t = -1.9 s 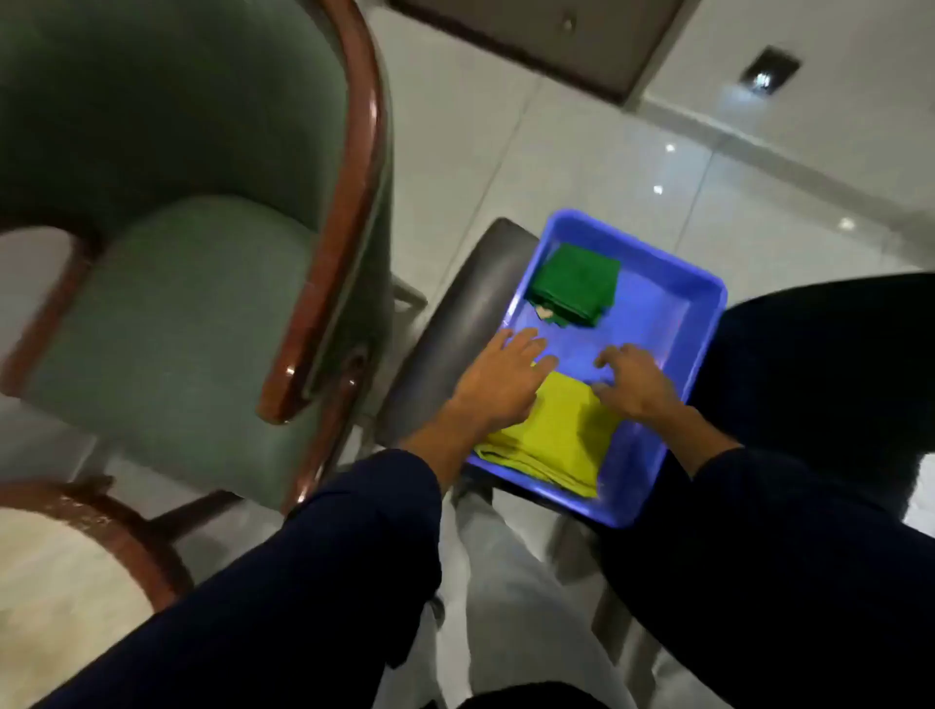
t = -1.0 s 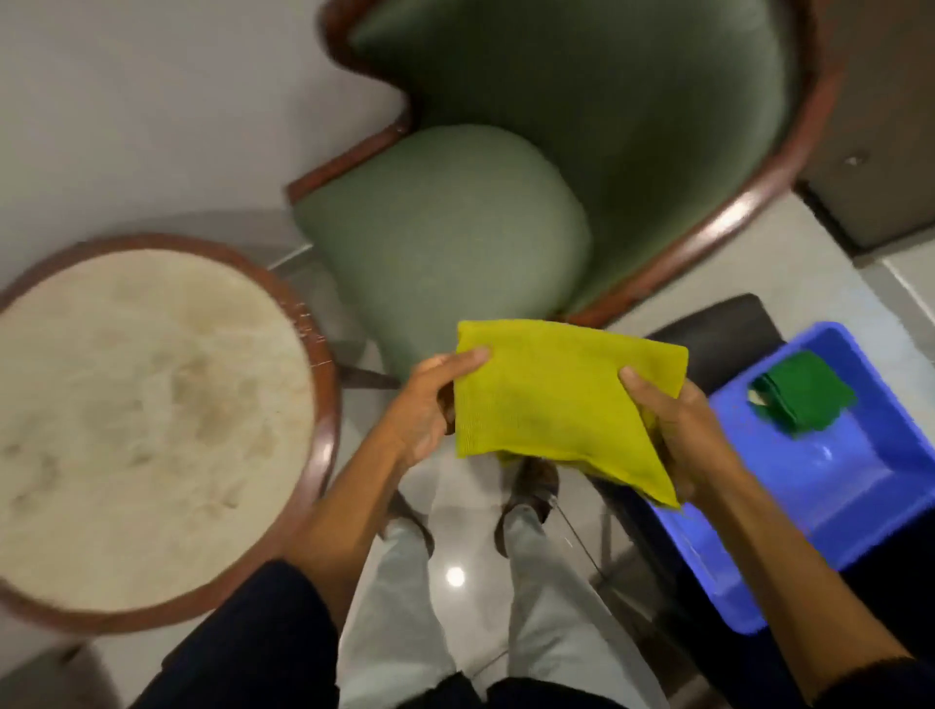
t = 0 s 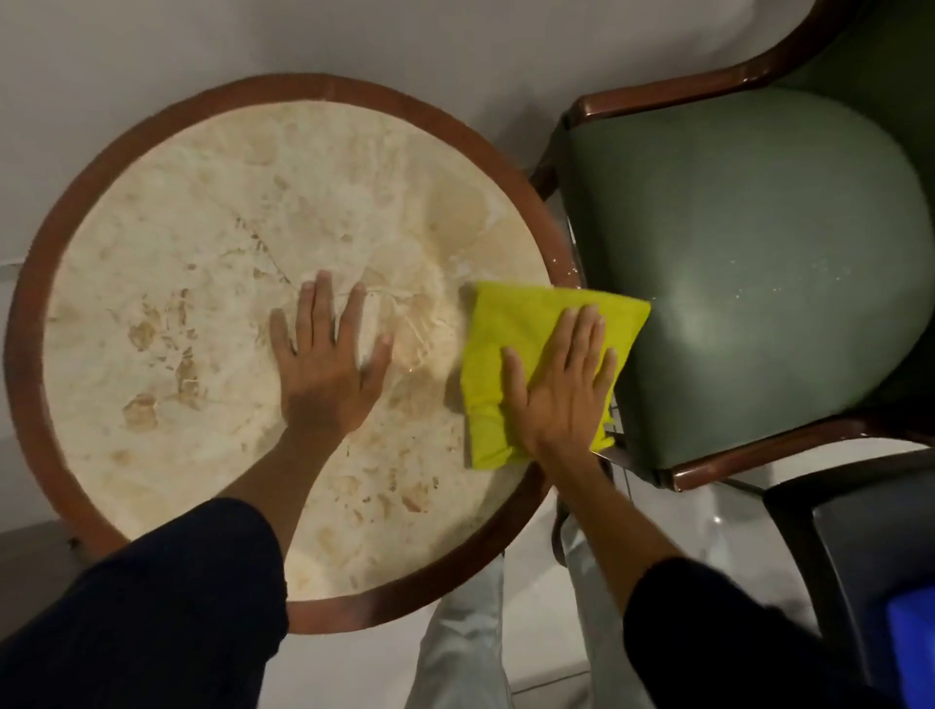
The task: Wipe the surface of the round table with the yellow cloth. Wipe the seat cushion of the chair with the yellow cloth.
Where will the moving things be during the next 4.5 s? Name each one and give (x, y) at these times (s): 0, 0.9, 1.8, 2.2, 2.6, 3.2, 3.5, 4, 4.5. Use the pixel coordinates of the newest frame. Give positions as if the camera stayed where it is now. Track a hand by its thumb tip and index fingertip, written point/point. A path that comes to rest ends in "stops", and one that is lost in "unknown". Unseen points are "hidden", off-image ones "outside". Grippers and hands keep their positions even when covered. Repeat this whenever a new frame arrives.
yellow cloth: (545, 368) (534, 345) (646, 316) (802, 309) (779, 311) (802, 294) (809, 290) (861, 236) (769, 367)
left hand: (378, 339)/(349, 291) (323, 331)/(293, 305) (628, 268)/(624, 247) (746, 238)/(730, 189) (684, 187)/(677, 141) (681, 189)/(677, 142) (689, 187)/(679, 141) (685, 168)/(676, 135) (680, 204)/(679, 161)
right hand: (511, 354)/(572, 315) (488, 331)/(530, 280) (712, 346)/(717, 339) (861, 334)/(906, 333) (764, 287)/(793, 263) (795, 257)/(857, 254) (729, 284)/(765, 253) (793, 206)/(814, 183) (702, 396)/(724, 352)

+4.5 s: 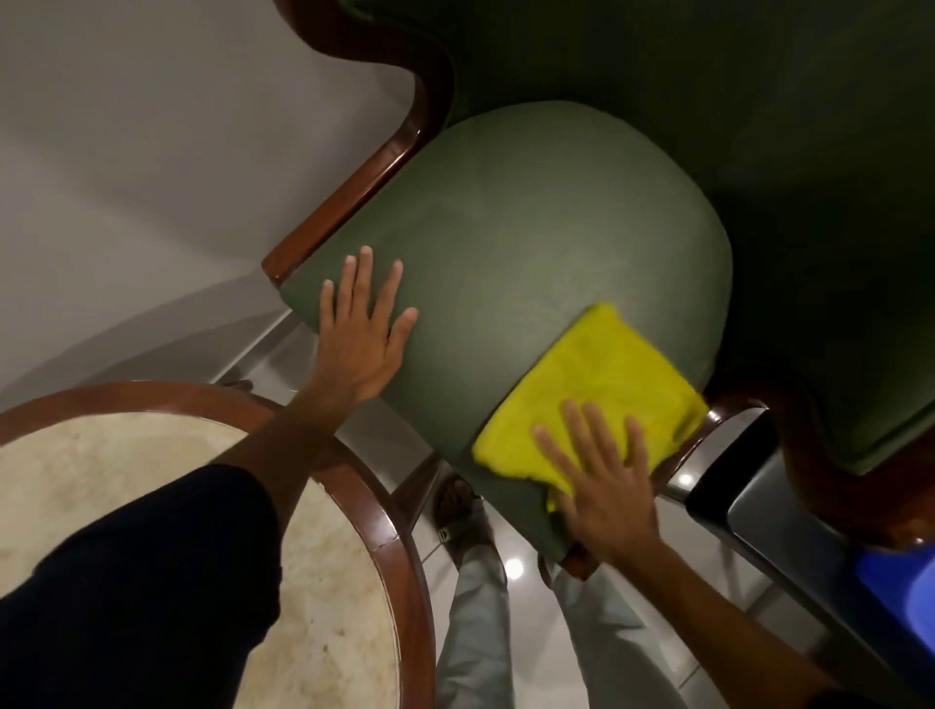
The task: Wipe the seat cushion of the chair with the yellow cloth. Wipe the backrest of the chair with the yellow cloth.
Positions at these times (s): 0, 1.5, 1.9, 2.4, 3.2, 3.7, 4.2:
yellow cloth: (592, 409) (584, 456) outside outside outside outside outside
left hand: (408, 310)/(389, 262) (533, 435)/(515, 418) (761, 157)/(733, 140) outside outside outside outside
right hand: (546, 475)/(543, 418) (642, 435)/(636, 444) outside outside outside outside outside

